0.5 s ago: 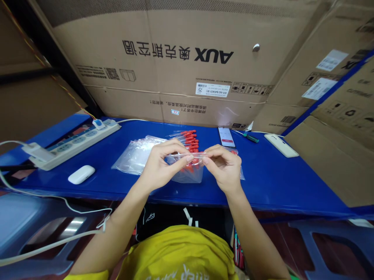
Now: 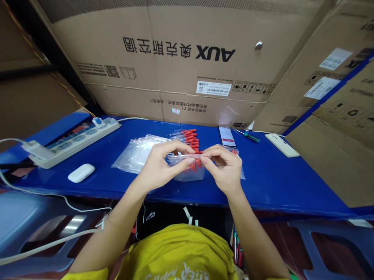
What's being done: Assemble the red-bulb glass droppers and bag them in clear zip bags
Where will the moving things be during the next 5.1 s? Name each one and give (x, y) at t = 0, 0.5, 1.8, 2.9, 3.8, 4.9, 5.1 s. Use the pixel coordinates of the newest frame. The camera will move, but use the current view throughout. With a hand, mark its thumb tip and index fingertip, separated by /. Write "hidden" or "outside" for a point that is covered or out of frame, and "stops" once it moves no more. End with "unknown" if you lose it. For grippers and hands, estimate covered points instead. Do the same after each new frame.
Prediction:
clear zip bag of red droppers: (189, 167) (188, 170) (188, 170) (254, 162) hidden (251, 162) (251, 162)
clear zip bag: hidden hidden hidden (149, 155) (153, 153) (179, 158) (181, 157)
left hand: (196, 159)/(193, 157) (192, 158)/(191, 161) (193, 157)/(190, 160) (167, 137)/(169, 140) (150, 147)/(144, 141) (181, 155)/(183, 142) (186, 151)/(180, 157)
right hand: (201, 158)/(202, 160) (197, 161)/(198, 162) (198, 160)/(200, 163) (256, 148)/(256, 152) (236, 141)/(235, 139) (190, 154)/(191, 157) (188, 157)/(191, 160)

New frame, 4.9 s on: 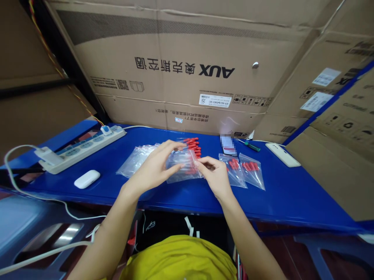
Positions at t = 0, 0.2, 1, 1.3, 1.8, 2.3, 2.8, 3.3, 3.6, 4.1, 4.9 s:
clear zip bag: (183, 166) (185, 165) (187, 168) (191, 174) (195, 173) (187, 164) (188, 164) (185, 161) (181, 158) stops
red-bulb glass dropper: hidden hidden hidden hidden hidden hidden hidden hidden hidden (192, 163) (207, 154)
left hand: (185, 163)/(186, 150) (190, 159)/(183, 165) (184, 163)/(180, 169) (193, 172)/(188, 178) (200, 189)/(209, 154) (198, 179)/(193, 149) (189, 172)/(196, 151) (188, 169)/(192, 144) (183, 168)/(187, 142) (180, 170)/(184, 146) (179, 166)/(187, 142)
right hand: (194, 162)/(194, 165) (191, 165)/(194, 168) (196, 162)/(200, 167) (189, 175)/(190, 162) (190, 172)/(188, 164) (194, 164)/(193, 169) (195, 163)/(195, 165) (188, 171)/(184, 158) (198, 163)/(193, 157) (201, 165)/(197, 162) (218, 154)/(217, 152)

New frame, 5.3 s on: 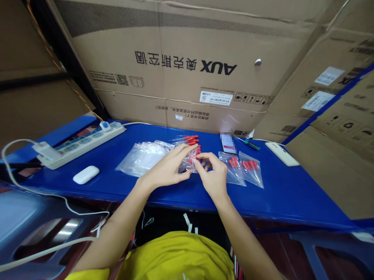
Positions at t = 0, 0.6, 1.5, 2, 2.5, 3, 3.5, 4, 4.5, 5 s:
clear zip bag: (187, 160) (178, 152) (181, 155) (190, 161) (184, 154) (177, 150) (178, 152) (181, 154) (191, 163) (184, 155)
red-bulb glass dropper: (185, 170) (186, 170) (209, 149) (193, 157) hidden hidden hidden hidden hidden hidden
red-bulb glass dropper: hidden hidden (186, 172) (186, 172) (186, 172) (182, 173) (193, 157) (206, 151) (193, 158) hidden
left hand: (189, 171)/(200, 146) (180, 161)/(185, 135) (182, 165)/(190, 140) (189, 171)/(203, 147) (186, 164)/(193, 138) (179, 159)/(183, 133) (179, 161)/(184, 135) (183, 165)/(189, 139) (192, 174)/(204, 149) (186, 165)/(194, 139)
right hand: (196, 160)/(196, 160) (195, 168)/(199, 163) (220, 150)/(222, 150) (201, 158)/(201, 158) (203, 157)/(200, 160) (195, 172)/(191, 172) (205, 157)/(204, 157) (219, 152)/(220, 151) (200, 159)/(199, 159) (205, 159)/(199, 155)

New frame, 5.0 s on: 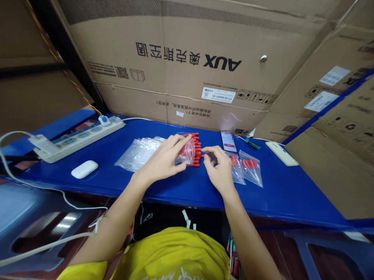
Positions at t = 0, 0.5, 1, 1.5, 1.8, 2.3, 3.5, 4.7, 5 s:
clear zip bag: (185, 152) (178, 147) (184, 153) (183, 152) (183, 152) (186, 154) (182, 151) (190, 157) (189, 153)
red-bulb glass dropper: (191, 165) (191, 165) (190, 164) (196, 157) (210, 150) (188, 156) hidden hidden hidden
left hand: (187, 162)/(195, 136) (180, 156)/(184, 129) (187, 164)/(194, 139) (186, 162)/(193, 138) (186, 163)/(193, 138) (189, 163)/(198, 138) (184, 159)/(191, 135) (191, 166)/(204, 141) (194, 163)/(201, 136)
right hand: (206, 156)/(200, 152) (197, 166)/(198, 163) (199, 163)/(196, 161) (206, 155)/(205, 154) (224, 149)/(224, 149) (193, 160)/(190, 162) (203, 158)/(202, 156) (196, 158)/(194, 159) (196, 158)/(195, 152)

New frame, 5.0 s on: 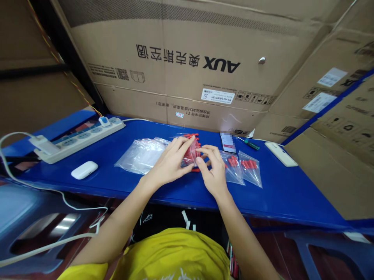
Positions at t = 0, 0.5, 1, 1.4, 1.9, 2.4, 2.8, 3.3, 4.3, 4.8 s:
clear zip bag: (189, 154) (189, 161) (188, 163) (189, 165) (189, 175) (188, 177) (188, 177) (188, 176) (187, 171) (186, 171)
left hand: (194, 164)/(200, 137) (191, 146)/(192, 146) (190, 144)/(190, 152) (189, 144)/(187, 148) (197, 155)/(196, 160) (195, 156)/(194, 160) (195, 158)/(195, 162) (196, 157)/(195, 162) (192, 151)/(191, 157) (192, 154)/(192, 159)
right hand: (196, 159)/(195, 152) (201, 154)/(204, 151) (201, 154)/(202, 151) (202, 154)/(203, 152) (195, 160)/(196, 158) (196, 159)/(198, 161) (195, 160)/(197, 162) stops

